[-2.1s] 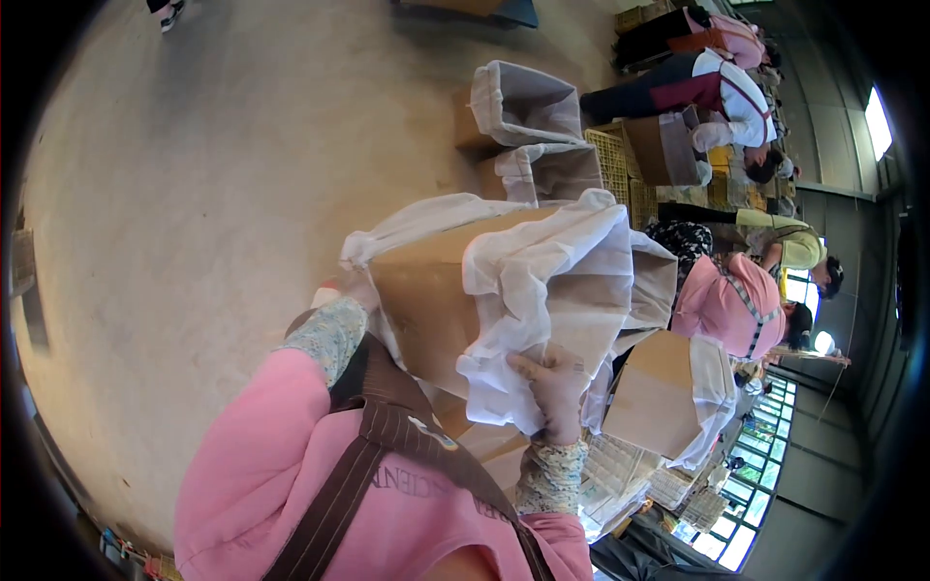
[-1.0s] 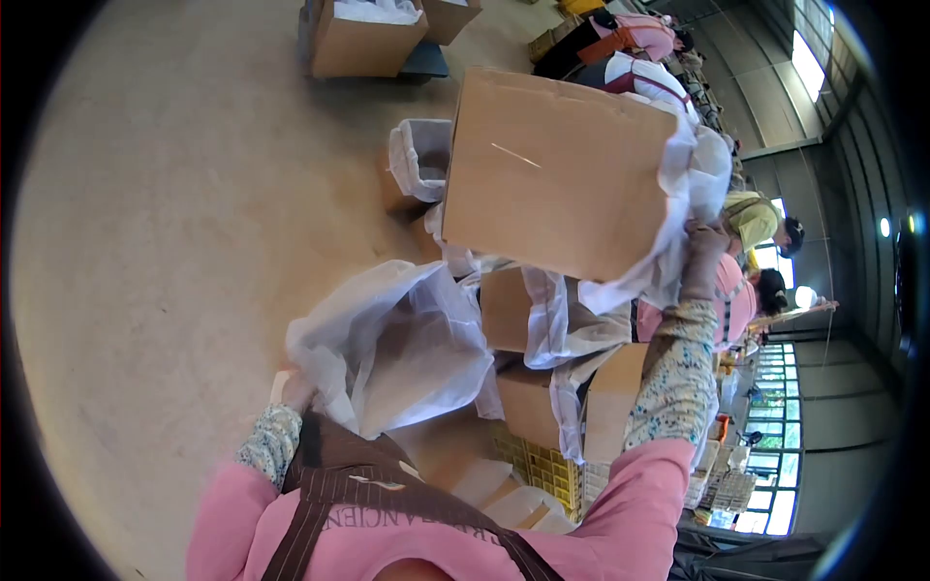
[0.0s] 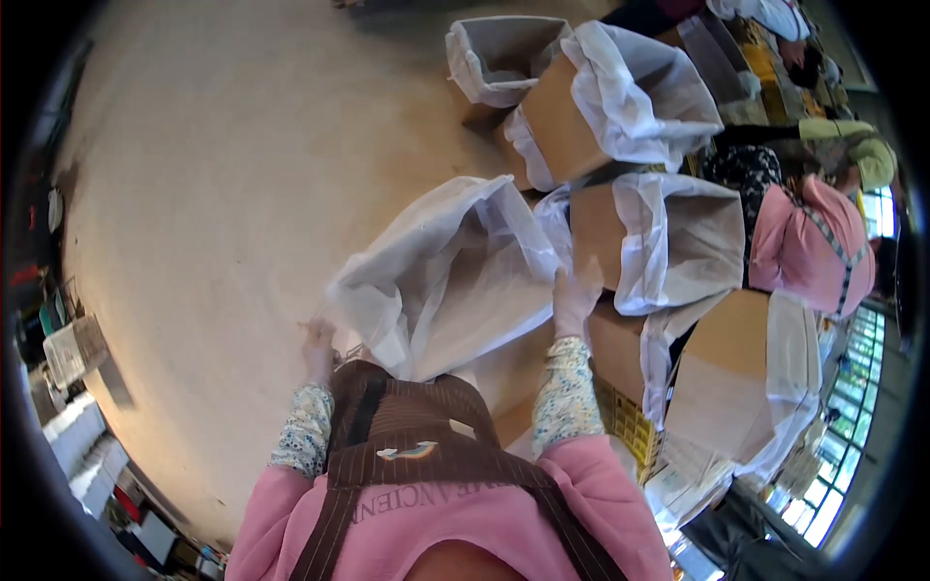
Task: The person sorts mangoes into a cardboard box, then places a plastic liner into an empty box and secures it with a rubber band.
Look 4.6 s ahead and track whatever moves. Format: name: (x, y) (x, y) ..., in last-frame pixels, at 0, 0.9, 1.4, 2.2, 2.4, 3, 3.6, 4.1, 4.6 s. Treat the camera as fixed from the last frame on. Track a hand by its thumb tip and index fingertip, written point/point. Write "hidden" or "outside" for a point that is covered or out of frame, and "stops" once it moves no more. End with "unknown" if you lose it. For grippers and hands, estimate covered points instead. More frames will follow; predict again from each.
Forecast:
cardboard box with white liner: (443, 276) (467, 286) (467, 281) (466, 283) (472, 281) (473, 282) (488, 276) stops
orange rubber band: hidden hidden hidden hidden hidden (379, 221) (516, 162) (467, 164) (427, 225)
left hand: (331, 325)/(324, 316) (358, 316)/(354, 306) (360, 309)/(355, 310) (359, 320)/(356, 307) (351, 317)/(350, 301) (386, 199)/(390, 197) (505, 177)/(498, 176) (469, 137)/(470, 147) (433, 202)/(461, 218)
right hand: (561, 273)/(593, 257) (416, 320)/(419, 321) (453, 282)/(462, 277) (480, 278)/(492, 270) (560, 274)/(583, 275) (583, 245)/(579, 241) (579, 280)/(575, 274) (579, 322)/(577, 320) (415, 262)/(428, 248)

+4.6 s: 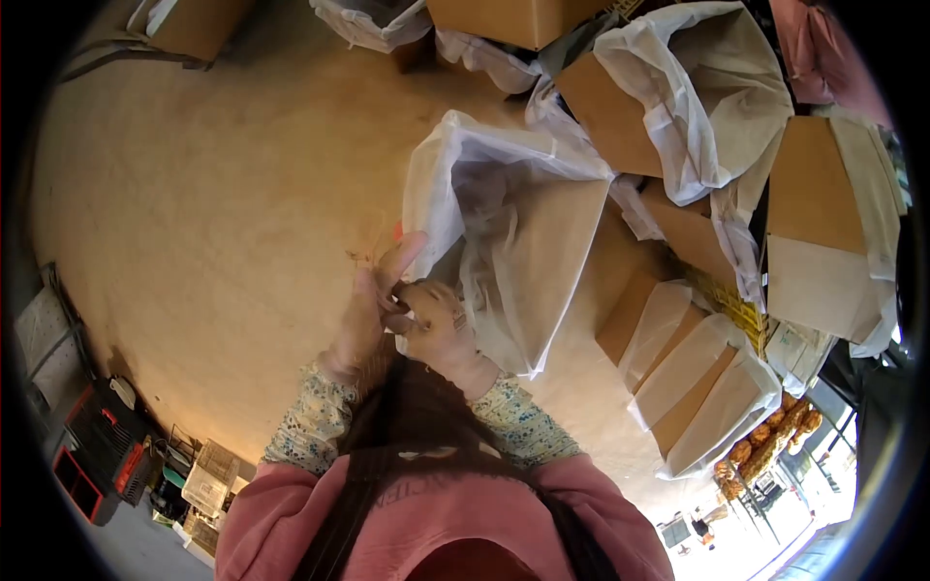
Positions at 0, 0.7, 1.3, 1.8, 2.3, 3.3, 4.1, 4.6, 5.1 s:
cardboard box with white liner: (506, 240) (506, 240) (506, 240) (506, 240) (506, 240) (483, 252) (446, 265) (407, 264) (397, 260)
orange rubber band: (381, 276) (447, 282) (512, 229) (511, 224) (487, 316) (469, 361) (436, 283) (409, 215) (395, 211)
left hand: (358, 265)/(414, 239) (193, 337)/(204, 314) (400, 215)/(405, 211) (433, 126)/(432, 136) (398, 286)/(397, 294) (404, 349)/(408, 349) (382, 342)/(384, 337) (386, 305)/(393, 307) (413, 295)/(412, 293)
right hand: (397, 316)/(403, 290) (489, 319)/(478, 314) (666, 238)/(646, 223) (618, 188)/(615, 187) (577, 304)/(575, 301) (537, 355)/(532, 340) (460, 355)/(461, 340) (422, 338)/(437, 331) (412, 334)/(426, 330)

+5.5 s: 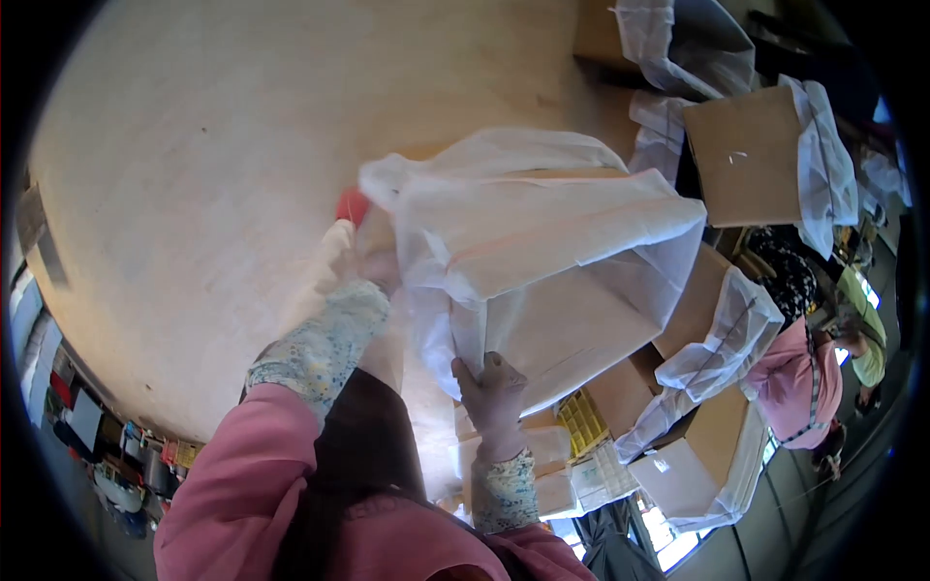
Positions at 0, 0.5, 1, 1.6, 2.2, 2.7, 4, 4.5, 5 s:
cardboard box with white liner: (545, 283) (557, 356) (616, 427) (527, 209) hidden outside (769, 115) (764, 51) (764, 51)
cardboard box with white liner: (501, 157) (481, 175) (559, 247) stops
orange rubber band: (559, 232) (651, 371) (730, 494) hidden hidden hidden hidden hidden hidden
left hand: (410, 265)/(412, 248) (380, 256)/(379, 240) (304, 318)/(315, 311) (138, 203)/(175, 188) unknown
right hand: (460, 362)/(478, 370) (595, 493)/(606, 470) outside outside unknown

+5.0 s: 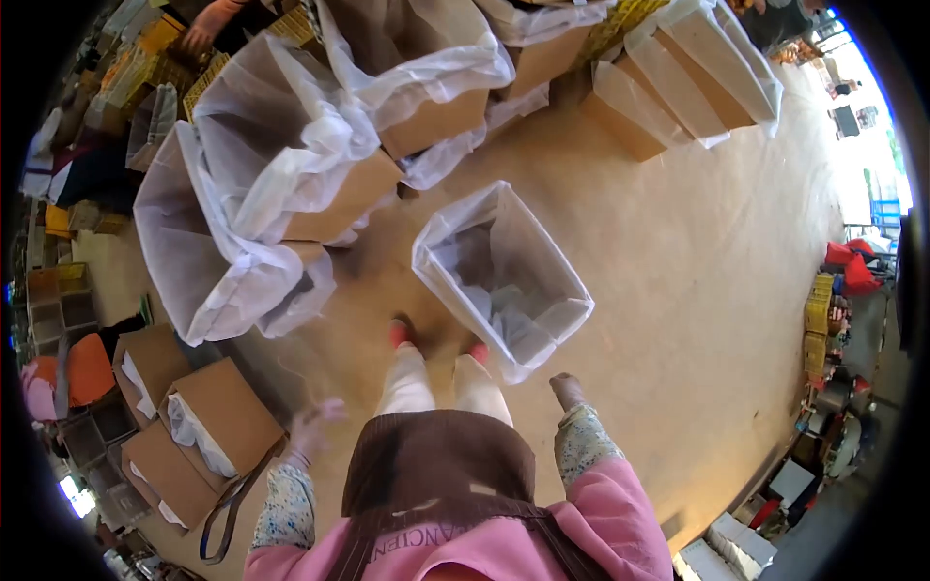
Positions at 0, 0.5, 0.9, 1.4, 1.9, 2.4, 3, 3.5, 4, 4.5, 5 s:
cardboard box with white liner: (501, 279) (493, 270) (481, 276) (476, 281) (484, 292) (477, 289) (478, 299) (482, 303) (480, 269) (477, 274) (467, 267)
orange rubber band: (298, 381) (440, 377) hidden hidden hidden hidden hidden hidden hidden hidden (414, 306)
left hand: (330, 411)/(339, 403) (414, 374)/(419, 376) (431, 351)/(426, 340) (404, 359)/(411, 362) (411, 376)/(412, 371) (422, 378)/(424, 379) (422, 389)/(426, 382) (400, 387)/(399, 383) (418, 299)/(413, 292) (427, 324)/(423, 311) (424, 328)/(423, 321)
right hand: (550, 381)/(553, 383) (527, 342)/(526, 342) (450, 362)/(443, 365) (518, 370)/(512, 366) (522, 402)/(518, 389) (513, 378)/(506, 370) (509, 392)/(507, 380) (517, 368)/(518, 368) (541, 270)/(544, 269) (472, 275)/(474, 258) (446, 276)/(445, 277)

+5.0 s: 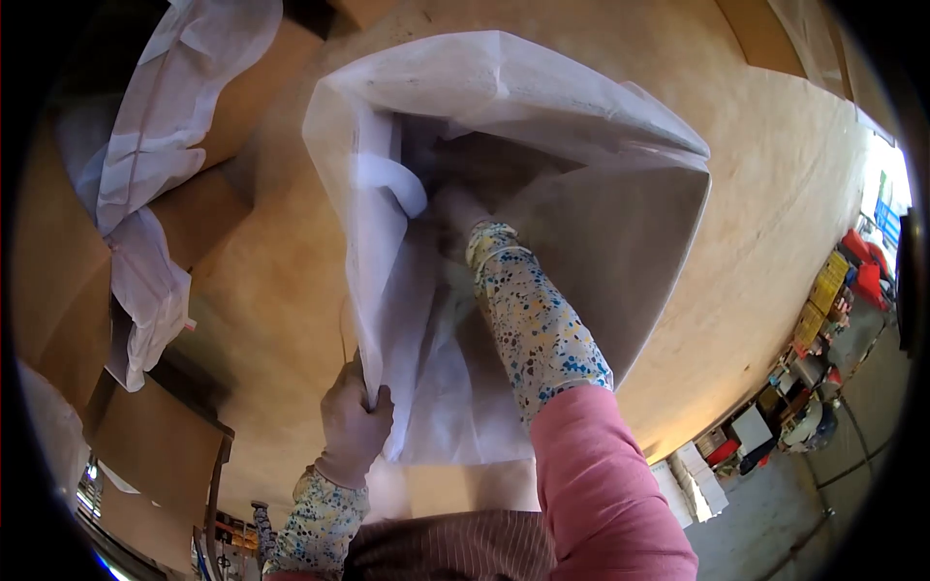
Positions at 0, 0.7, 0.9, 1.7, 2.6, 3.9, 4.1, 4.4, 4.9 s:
cardboard box with white liner: (487, 247) (498, 246) (498, 259) (499, 291) (499, 291) (499, 291) (496, 332) (492, 331) (489, 282)
orange rubber band: (344, 327) (333, 320) (334, 321) hidden (255, 535) (505, 384) (484, 434) (476, 452) (485, 436)
left hand: (375, 389)/(371, 368) (373, 385)/(364, 358) (374, 387)/(365, 353) (332, 424)/(329, 401) (237, 479)/(225, 465) (324, 351)/(330, 346) (372, 416)/(386, 420) (380, 440)/(382, 428) (375, 423)/(387, 409)
right hand: (416, 203)/(415, 200) (488, 172)/(491, 150) (560, 101)/(570, 85) (486, 313)/(480, 243) outside/(287, 579) (628, 339)/(622, 329) (582, 409)/(577, 400) (565, 420)/(552, 419) (566, 410)/(562, 394)

